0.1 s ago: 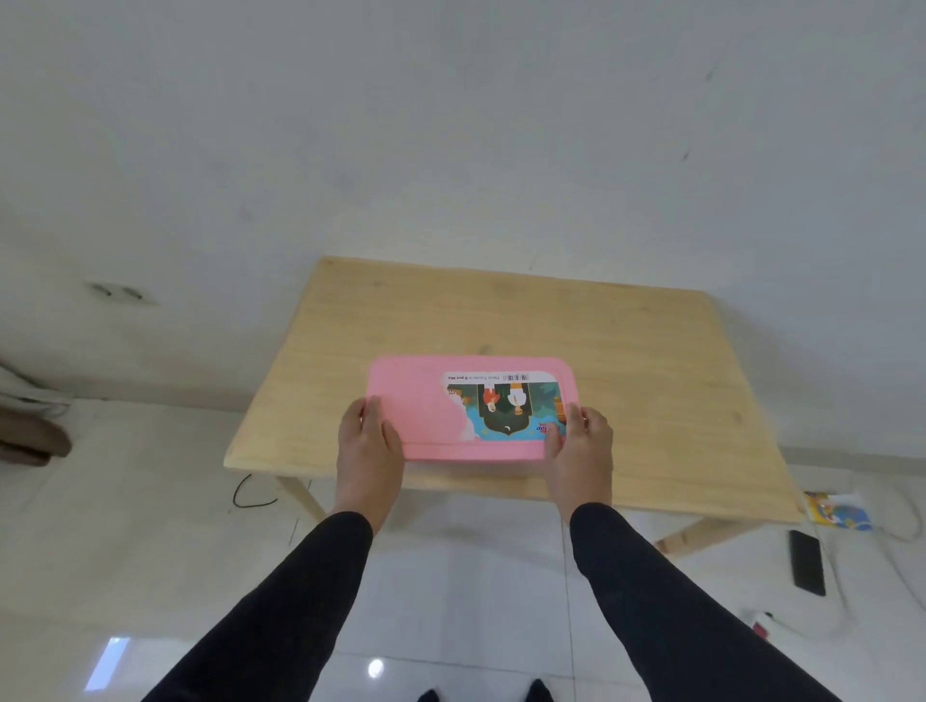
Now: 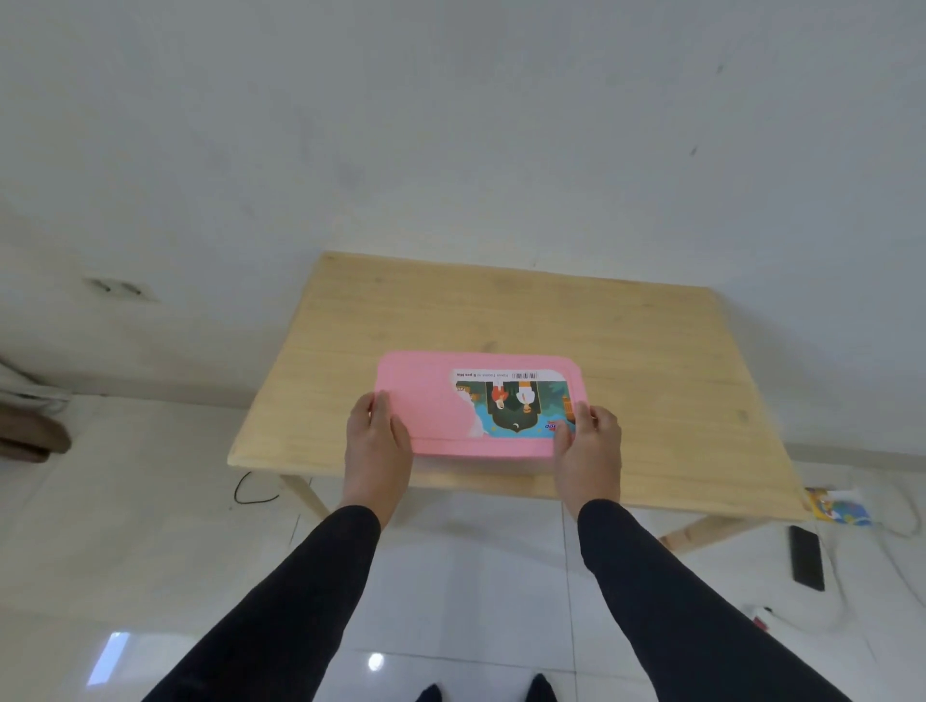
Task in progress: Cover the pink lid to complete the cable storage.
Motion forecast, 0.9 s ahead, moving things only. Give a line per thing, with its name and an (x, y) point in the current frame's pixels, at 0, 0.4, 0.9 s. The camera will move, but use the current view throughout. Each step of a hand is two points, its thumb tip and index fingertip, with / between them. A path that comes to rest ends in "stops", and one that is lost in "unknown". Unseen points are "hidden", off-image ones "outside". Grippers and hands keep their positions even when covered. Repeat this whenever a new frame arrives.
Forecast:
plastic storage box with pink lid: (480, 404) (477, 402) (504, 291)
left hand: (393, 415)/(386, 392) (393, 413)/(384, 382) (432, 292)/(422, 269)
right hand: (564, 423)/(579, 403) (563, 422)/(576, 393) (575, 308)/(584, 287)

